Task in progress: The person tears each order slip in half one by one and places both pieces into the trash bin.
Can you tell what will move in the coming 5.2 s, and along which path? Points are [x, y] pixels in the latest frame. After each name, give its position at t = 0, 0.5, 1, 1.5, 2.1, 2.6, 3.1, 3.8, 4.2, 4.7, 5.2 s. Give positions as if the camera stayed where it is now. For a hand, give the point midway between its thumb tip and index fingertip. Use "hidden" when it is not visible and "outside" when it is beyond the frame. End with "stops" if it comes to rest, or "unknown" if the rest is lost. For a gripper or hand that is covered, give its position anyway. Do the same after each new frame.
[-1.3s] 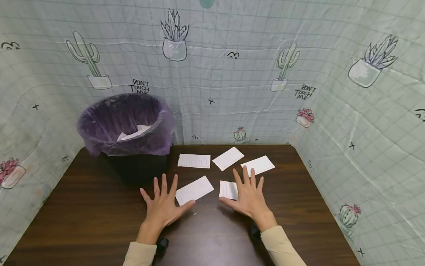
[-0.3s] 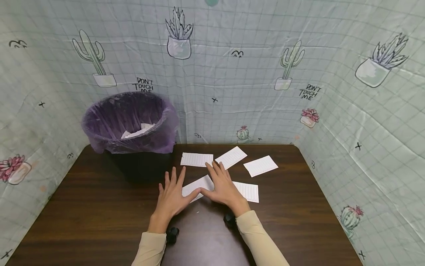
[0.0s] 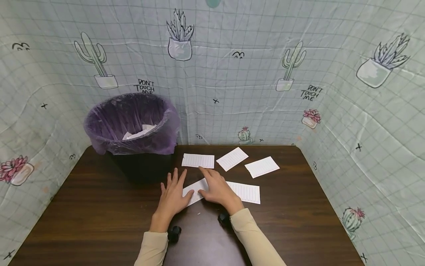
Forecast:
white lined order slip: [196, 191] [196, 192] [201, 198] [204, 196] [206, 196] [206, 195] [205, 198] [206, 192] [205, 193] [203, 189] [201, 189]
left hand: [192, 179] [194, 184] [197, 185] [206, 185] [208, 185] [208, 185] [205, 186] [203, 184] [202, 183] [201, 182] [198, 181]
right hand: [201, 177] [199, 185] [205, 188] [207, 185] [209, 186] [209, 185] [208, 186] [214, 183] [216, 182] stops

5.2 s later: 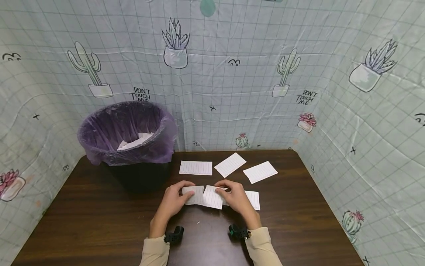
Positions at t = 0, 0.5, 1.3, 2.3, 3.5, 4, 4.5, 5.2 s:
white lined order slip: [199, 196] [196, 196] [191, 194] [186, 192] [176, 186] [168, 181] [157, 174] [139, 155]
torn half of a lined order slip: hidden hidden [214, 195] [218, 192] [212, 183] [206, 176] [195, 167] [177, 152]
left hand: [197, 188] [195, 190] [192, 188] [187, 186] [178, 180] [170, 175] [160, 167] [142, 149]
right hand: [217, 186] [217, 190] [220, 188] [225, 185] [217, 178] [211, 168] [199, 159] [182, 144]

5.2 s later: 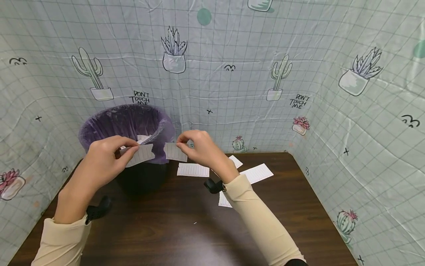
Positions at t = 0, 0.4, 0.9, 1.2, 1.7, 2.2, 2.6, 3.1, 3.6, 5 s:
white lined order slip: [139, 154] [126, 149] [117, 137] [112, 133] [109, 129] [105, 129] [107, 128] [108, 128] [110, 128] hidden
torn half of a lined order slip: [175, 152] [168, 145] [157, 136] [149, 133] [143, 126] [141, 121] [139, 120] [140, 120] [143, 122] hidden
left hand: [141, 149] [126, 141] [116, 131] [112, 126] [107, 120] [101, 120] [102, 119] [104, 119] [106, 120] [126, 122]
right hand: [180, 145] [173, 137] [162, 128] [154, 124] [149, 115] [148, 111] [148, 111] [149, 113] [151, 113] [163, 116]

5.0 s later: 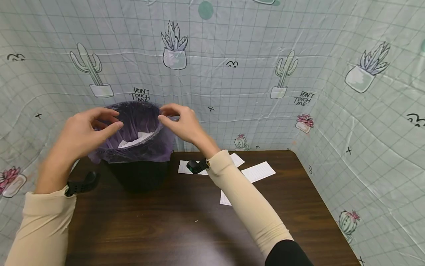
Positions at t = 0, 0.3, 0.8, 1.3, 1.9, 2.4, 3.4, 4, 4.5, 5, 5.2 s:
white lined order slip: [224, 199] [224, 199] [224, 199] [224, 199] [224, 199] [234, 195] [228, 197] [217, 203] [213, 199] stops
left hand: [124, 121] [149, 130] [190, 158] [213, 182] [215, 190] [218, 191] [218, 192] [216, 190] [212, 193] [214, 196] [214, 197]
right hand: [163, 114] [182, 125] [214, 157] [234, 178] [242, 186] [244, 189] [234, 193] [221, 197] [217, 198] stops

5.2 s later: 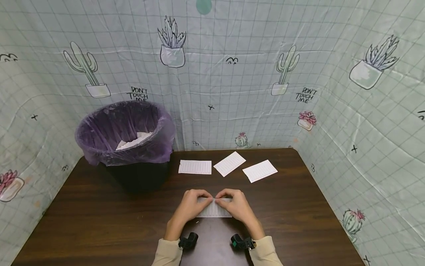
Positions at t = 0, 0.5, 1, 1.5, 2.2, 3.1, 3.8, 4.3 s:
left hand: [215, 197] [214, 199] [214, 197] [212, 194] [210, 191] [204, 191] stops
right hand: [217, 199] [217, 199] [216, 198] [220, 194] [221, 192] [226, 191] stops

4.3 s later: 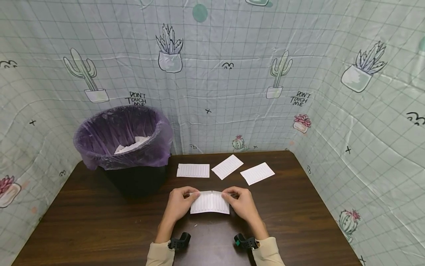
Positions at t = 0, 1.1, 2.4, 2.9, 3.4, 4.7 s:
white lined order slip: [210, 202] [200, 197] [196, 193] [195, 194] [196, 197] [188, 191]
torn half of a lined order slip: hidden [221, 199] [225, 198] [226, 197] [225, 197] [222, 190]
left hand: [201, 192] [198, 190] [191, 186] [191, 188] [193, 189] [188, 184]
right hand: [223, 193] [228, 191] [232, 191] [234, 190] [232, 190] [227, 182]

